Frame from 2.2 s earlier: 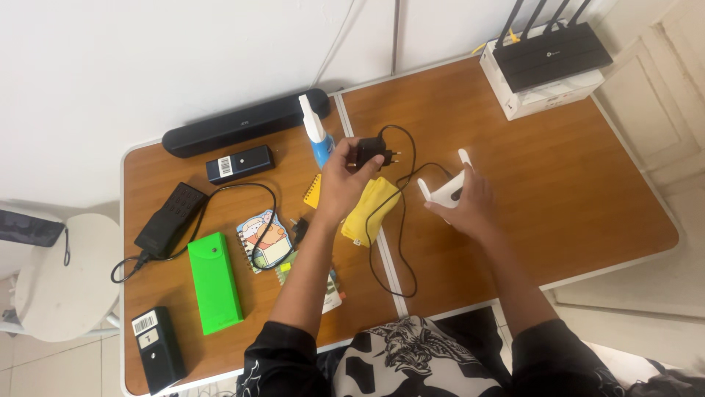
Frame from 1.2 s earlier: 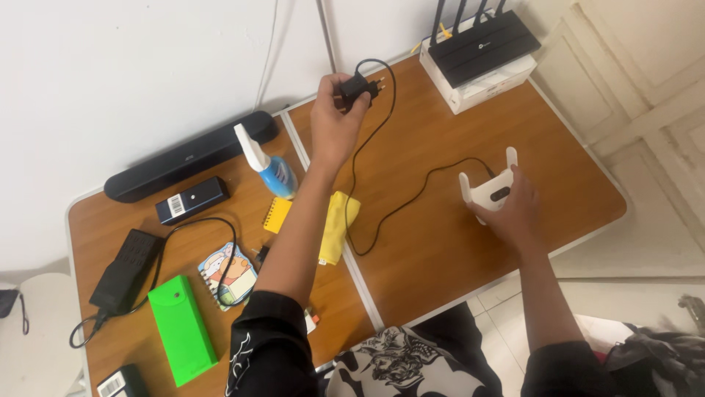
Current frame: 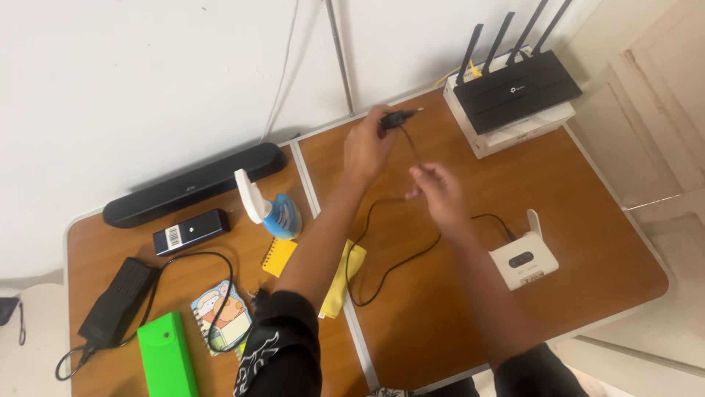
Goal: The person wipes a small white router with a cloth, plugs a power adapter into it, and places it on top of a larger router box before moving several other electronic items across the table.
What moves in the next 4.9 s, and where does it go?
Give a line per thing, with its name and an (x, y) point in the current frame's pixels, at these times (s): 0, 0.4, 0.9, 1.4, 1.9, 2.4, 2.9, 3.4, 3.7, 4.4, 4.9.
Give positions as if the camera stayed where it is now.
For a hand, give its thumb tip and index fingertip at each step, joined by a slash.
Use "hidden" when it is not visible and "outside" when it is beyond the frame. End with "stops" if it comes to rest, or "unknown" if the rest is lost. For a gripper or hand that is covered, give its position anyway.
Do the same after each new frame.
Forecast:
black plug-in power adapter with thin cord: (393, 119) (395, 92) (396, 93) (400, 88) hidden hidden hidden hidden hidden hidden hidden
left hand: (391, 131)/(388, 111) (389, 100)/(387, 90) (387, 101)/(386, 88) (387, 96)/(388, 83) (395, 102)/(395, 91) (427, 120)/(433, 122) (418, 87)/(417, 84) (442, 66)/(449, 57) (458, 73)/(461, 64) outside (455, 48)/(464, 24)
right hand: (418, 169)/(413, 166) (417, 187)/(411, 183) (424, 179)/(416, 173) (435, 167)/(429, 157) (437, 151)/(429, 142) (435, 142)/(428, 134) (433, 151)/(426, 147) (441, 137)/(431, 139) (465, 108)/(455, 109) (482, 110)/(478, 103) (505, 86)/(505, 87)

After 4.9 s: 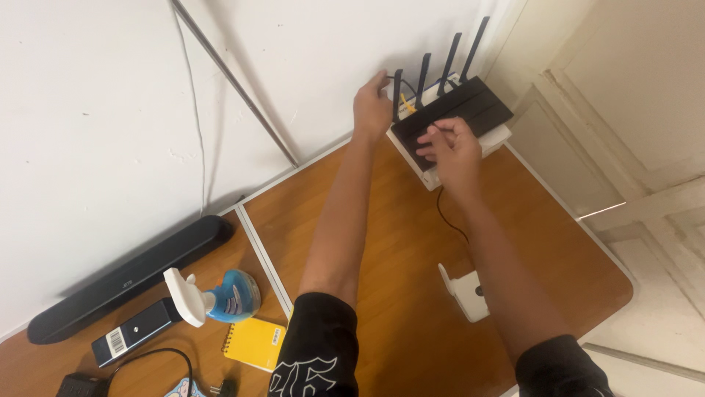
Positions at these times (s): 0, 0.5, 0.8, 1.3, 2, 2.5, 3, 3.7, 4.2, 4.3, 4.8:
small white router: (471, 296) (471, 296) (471, 296) (471, 296) (501, 278) (583, 236) (478, 113) (480, 109) (459, 80) (463, 81) (468, 100)
left hand: (379, 94)/(383, 70) (381, 124)/(390, 97) (382, 130)/(388, 109) (373, 125)/(359, 106) (446, 256)/(433, 250) (438, 189)/(435, 180) (412, 89)/(404, 87) (407, 119)/(396, 104) (390, 84)/(376, 70) (397, 92)/(384, 75) (417, 120)/(398, 90)
right hand: (432, 129)/(433, 128) (407, 139)/(412, 136) (406, 156)/(413, 147) (486, 245)/(494, 228) (495, 265)/(502, 259) (501, 203)/(516, 173) (453, 113)/(476, 78) (455, 126)/(471, 90) (443, 92)/(459, 55) (449, 94)/(465, 61) (456, 112)/(470, 84)

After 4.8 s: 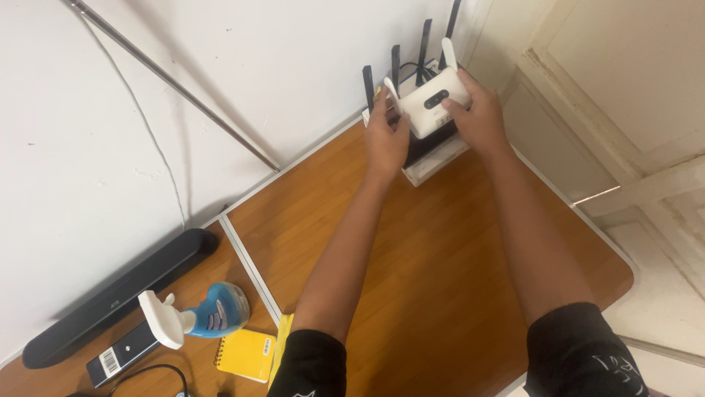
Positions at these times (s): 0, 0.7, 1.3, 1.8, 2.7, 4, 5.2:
left hand: (406, 115)/(384, 84) (407, 117)/(377, 90) (407, 118)/(384, 92) (408, 119)/(384, 94) (420, 142)/(399, 120) (377, 141)/(368, 137) (393, 146)/(384, 134)
right hand: (446, 103)/(459, 72) (439, 105)/(453, 72) (440, 106)/(444, 68) (439, 106)/(449, 64) (448, 116)/(467, 84) (483, 123)/(496, 107) (415, 130)/(450, 90)

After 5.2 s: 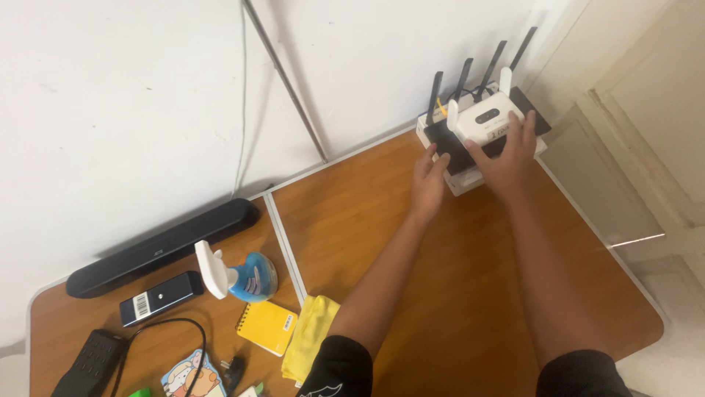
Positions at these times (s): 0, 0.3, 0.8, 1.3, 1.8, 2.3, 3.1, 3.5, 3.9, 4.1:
blue spray bottle: (243, 276) (243, 276) (243, 276) (243, 276) (243, 276) (243, 276) (243, 276) (235, 277) (213, 288) (192, 305)
yellow cloth: (308, 336) (308, 336) (308, 336) (308, 336) (308, 336) (308, 336) (293, 362) (290, 363) (278, 372) (269, 384)
left hand: (444, 157)/(434, 145) (440, 163)/(434, 151) (393, 256)/(389, 250) (381, 333)/(378, 309) (379, 337)/(376, 311) (380, 339)/(378, 314) (235, 342)/(206, 325) (262, 286)/(211, 270) (239, 293)/(207, 277) (220, 312)/(183, 292)
right hand: (469, 146)/(511, 113) (476, 156)/(492, 145) (408, 265)/(416, 269) (395, 320)/(396, 286) (391, 322)/(393, 290) (390, 326)/(393, 294) (297, 344)/(294, 323) (300, 344)/(295, 329) (295, 346)/(294, 330) (290, 350)/(287, 333)

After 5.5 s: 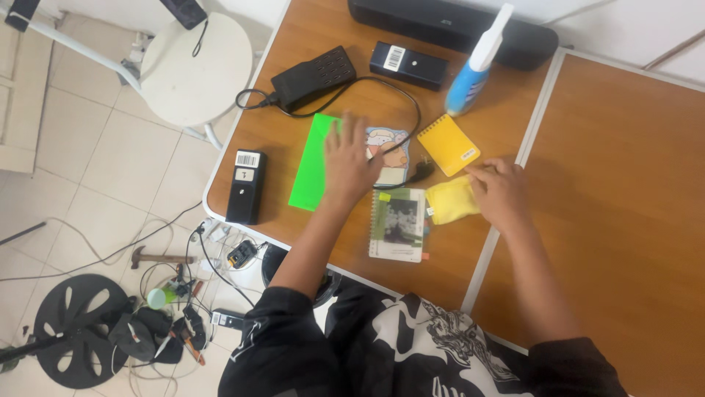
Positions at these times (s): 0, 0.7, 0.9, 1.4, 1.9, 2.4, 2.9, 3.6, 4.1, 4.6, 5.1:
yellow cloth: (456, 198) (455, 197) (479, 194) stops
green plastic pencil case: (314, 163) (344, 154) (395, 159) (454, 178) (469, 182) (470, 165) (499, 167) (549, 200) (581, 224) (594, 203) outside
left hand: (382, 148)/(364, 117) (354, 159)/(340, 128) (392, 157)/(385, 127) (430, 169)/(451, 154) (446, 171)/(458, 163) (455, 178)/(448, 158) (474, 186)/(457, 167) (491, 224)/(493, 202) (523, 254)/(527, 216) (542, 247)/(547, 225) (674, 346)/(698, 307)
right hand: (473, 180)/(468, 169) (470, 178)/(469, 166) (464, 178)/(462, 171) (469, 194)/(480, 173) (479, 203)/(482, 180) (526, 199)/(511, 180) (559, 205)/(545, 195) (647, 190)/(604, 177) (668, 208)/(618, 179) (631, 222)/(610, 212) (700, 309)/outside

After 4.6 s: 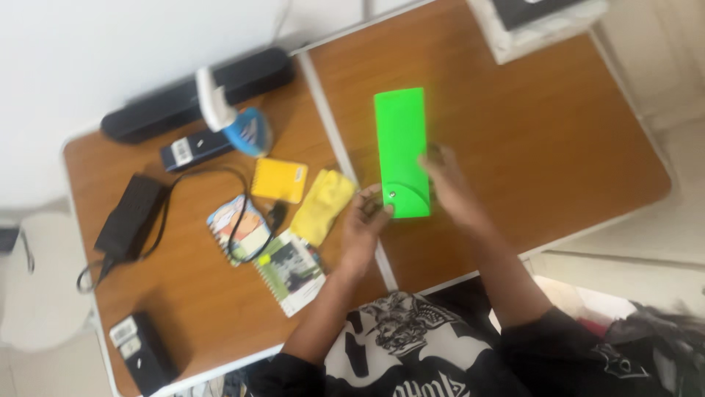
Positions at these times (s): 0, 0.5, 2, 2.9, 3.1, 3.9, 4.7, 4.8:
green plastic pencil case: (402, 153) (553, 146) (619, 109) hidden hidden hidden hidden hidden
black multi-port charging hub with cord: (131, 217) (131, 217) (131, 217) (131, 217) (131, 217) (131, 217) (143, 187) (145, 191)
left hand: (390, 209)/(386, 189) (522, 216)/(516, 179) (403, 194)/(403, 192) (241, 229)/(219, 226) (238, 231)/(217, 220) (191, 215)/(181, 208) (158, 215)/(101, 202) (160, 222)/(99, 207)
right hand: (429, 151)/(424, 150) (517, 179)/(568, 155) (548, 101)/(555, 114) (328, 190)/(327, 175) (328, 189)/(327, 174) (317, 199)/(310, 194) (289, 204)/(282, 201) (287, 200)/(280, 198)

